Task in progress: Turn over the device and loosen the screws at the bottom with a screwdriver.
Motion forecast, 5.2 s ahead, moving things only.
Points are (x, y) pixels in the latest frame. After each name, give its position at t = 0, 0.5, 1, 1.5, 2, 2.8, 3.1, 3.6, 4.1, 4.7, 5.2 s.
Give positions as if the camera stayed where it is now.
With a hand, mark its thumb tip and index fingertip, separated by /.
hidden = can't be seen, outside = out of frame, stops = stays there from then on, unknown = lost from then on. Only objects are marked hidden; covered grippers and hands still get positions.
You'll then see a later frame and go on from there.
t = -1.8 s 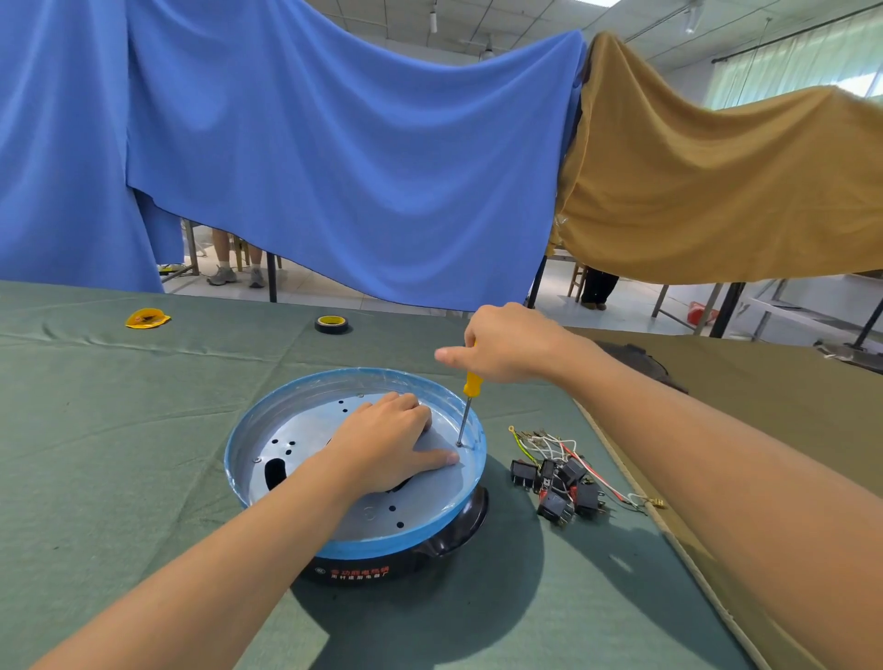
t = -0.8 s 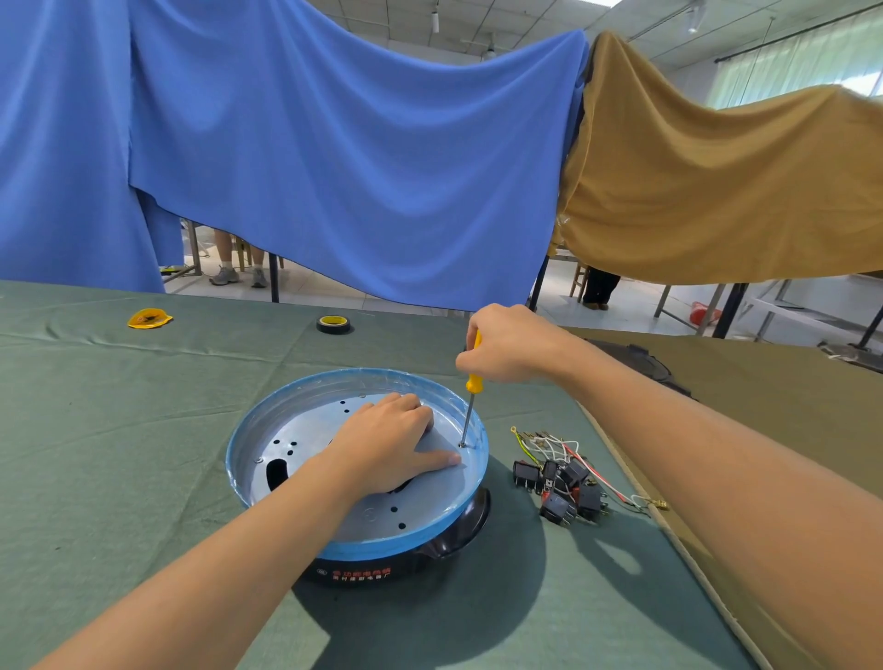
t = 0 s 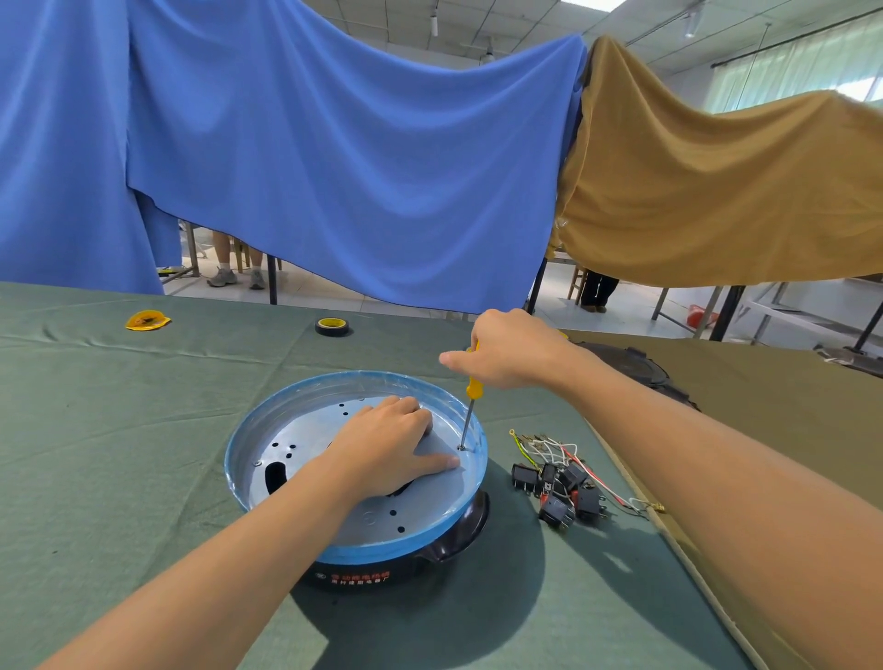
right hand: (446, 357)/(489, 367) (463, 363)/(476, 362) (442, 355)/(485, 365) (466, 360)/(479, 361) (456, 362)/(478, 358) (446, 352)/(491, 365) (448, 358)/(479, 365) (449, 352)/(492, 365) (464, 366)/(477, 358) (445, 354)/(486, 365) (465, 365)/(477, 358)

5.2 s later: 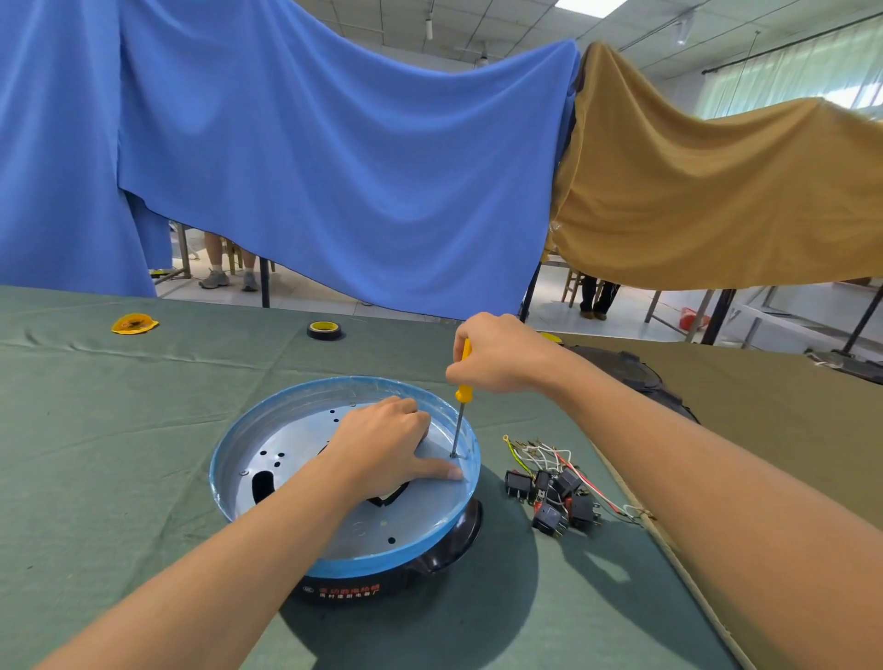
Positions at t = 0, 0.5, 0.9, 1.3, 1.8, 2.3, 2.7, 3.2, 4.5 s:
left hand: (461, 469)/(406, 443) (461, 470)/(406, 445) (461, 468)/(406, 445) (457, 458)/(457, 453) (452, 450)/(454, 442) (454, 444)/(454, 442) (453, 443)/(449, 441) (455, 439)/(446, 441) (467, 433)/(438, 440)
right hand: (458, 371)/(470, 363) (446, 372)/(485, 378) (445, 380)/(485, 376) (458, 391)/(457, 379) (457, 380)/(461, 375) (458, 371)/(471, 365) (447, 365)/(483, 372) (471, 367)/(473, 357) (470, 377)/(470, 362)

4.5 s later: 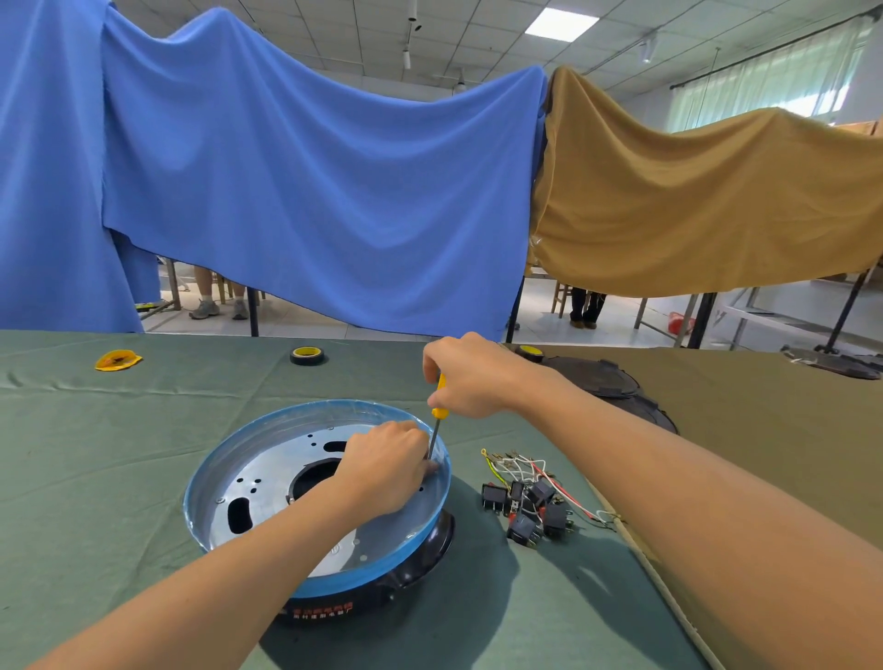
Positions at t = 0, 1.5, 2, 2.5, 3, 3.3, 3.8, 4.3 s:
yellow-handled screwdriver: (439, 417) (442, 409) (464, 389) (507, 409) (497, 464) (488, 482) (494, 470) (458, 456)
long metal screw: hidden hidden (426, 452) (460, 433) (474, 485) (474, 500) (473, 526) (473, 526)
left hand: (441, 449)/(413, 458) (437, 447)/(410, 468) (424, 424)/(415, 444) (450, 406)/(449, 416) (456, 446)/(439, 438) (422, 475)/(402, 504) (411, 484)/(374, 524) (390, 469)/(373, 499)
right hand: (438, 394)/(438, 380) (441, 388)/(442, 376) (481, 365)/(482, 391) (471, 435)/(483, 432) (482, 490)/(495, 499) (496, 501)/(506, 492) (490, 472)/(501, 493) (405, 473)/(427, 486)

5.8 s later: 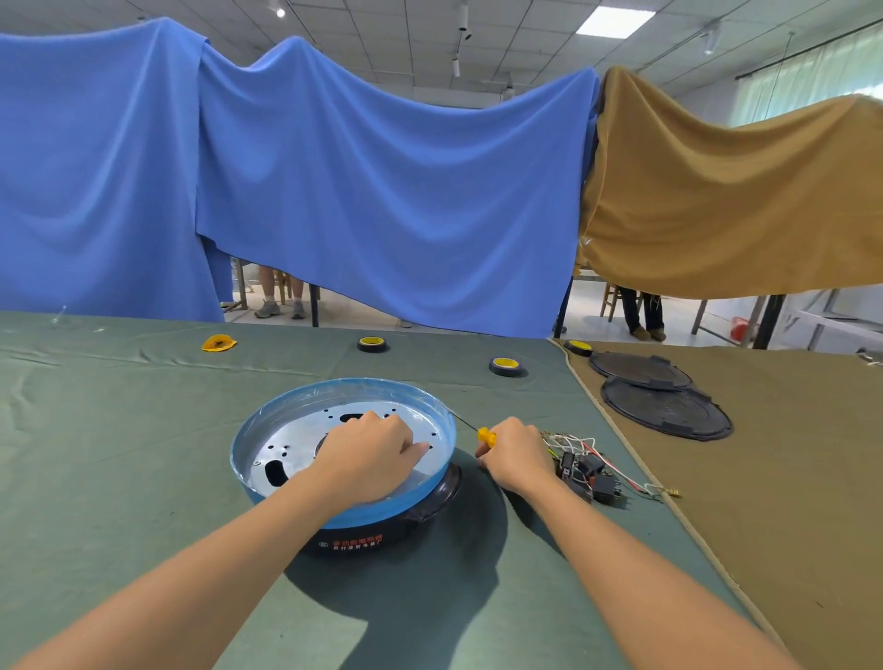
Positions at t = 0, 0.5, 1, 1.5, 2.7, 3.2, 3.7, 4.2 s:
yellow-handled screwdriver: (481, 432) (521, 434) (480, 428) (472, 425) (479, 400) (478, 405) (474, 406) (465, 404)
round blue and black electric cooker: (344, 456) (354, 458) (356, 458) (361, 453) (356, 470) stops
left hand: (423, 432)/(389, 465) (435, 439)/(396, 470) (393, 454)/(407, 464) (415, 457)/(429, 443) (437, 459)/(439, 431) stops
right hand: (483, 454)/(482, 454) (508, 447)/(524, 467) (449, 455)/(473, 457) (462, 455)/(478, 459) (471, 388)/(483, 394) (469, 393)/(481, 401) (461, 395)/(472, 396) (450, 389)/(480, 401)

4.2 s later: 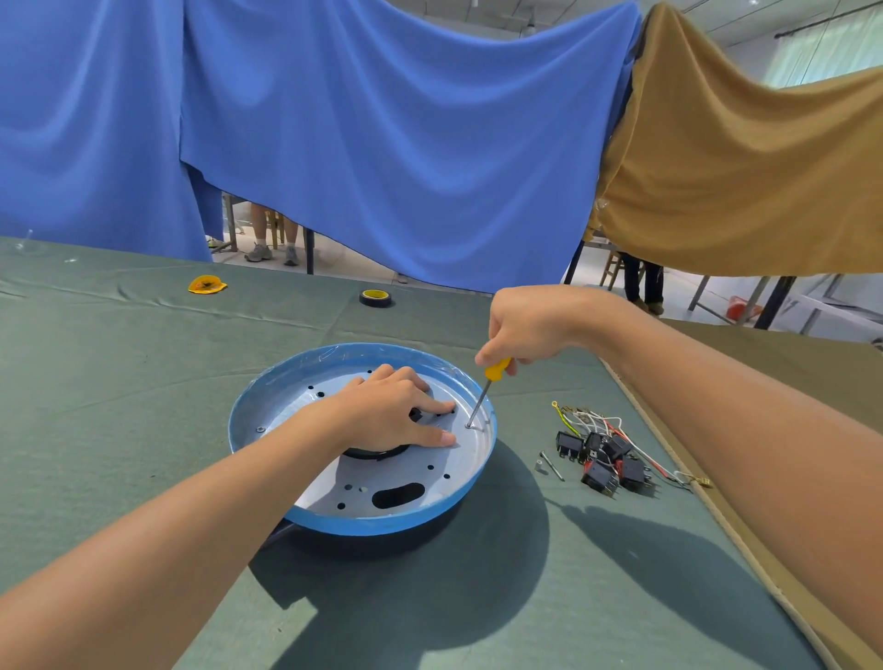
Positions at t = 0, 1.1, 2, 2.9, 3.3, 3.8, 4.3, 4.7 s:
right hand: (476, 357)/(511, 373) (453, 371)/(495, 363) (468, 347)/(503, 359) (459, 336)/(514, 356) (450, 337)/(509, 346) (467, 333)/(499, 341) (469, 349)/(486, 346) (456, 350)/(482, 350)

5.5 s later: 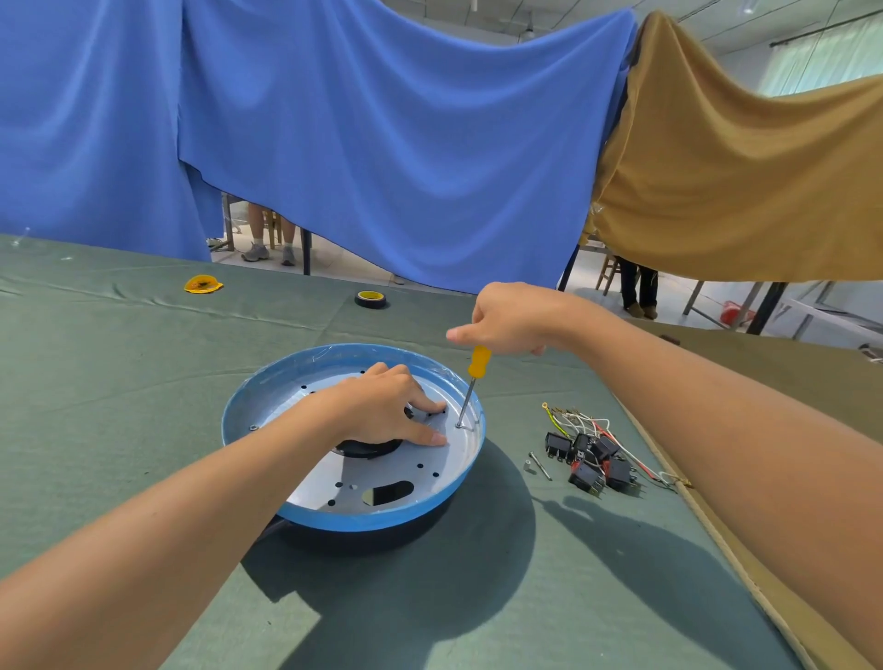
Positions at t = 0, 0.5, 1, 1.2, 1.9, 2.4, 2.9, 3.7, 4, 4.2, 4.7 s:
right hand: (448, 335)/(497, 346) (464, 348)/(479, 348) (442, 338)/(496, 349) (466, 348)/(481, 344) (463, 346)/(490, 344) (468, 360)/(486, 349) (466, 369)/(471, 354) (452, 345)/(491, 363) (451, 354)/(473, 362) (455, 348)/(493, 360) (448, 344)/(492, 361)

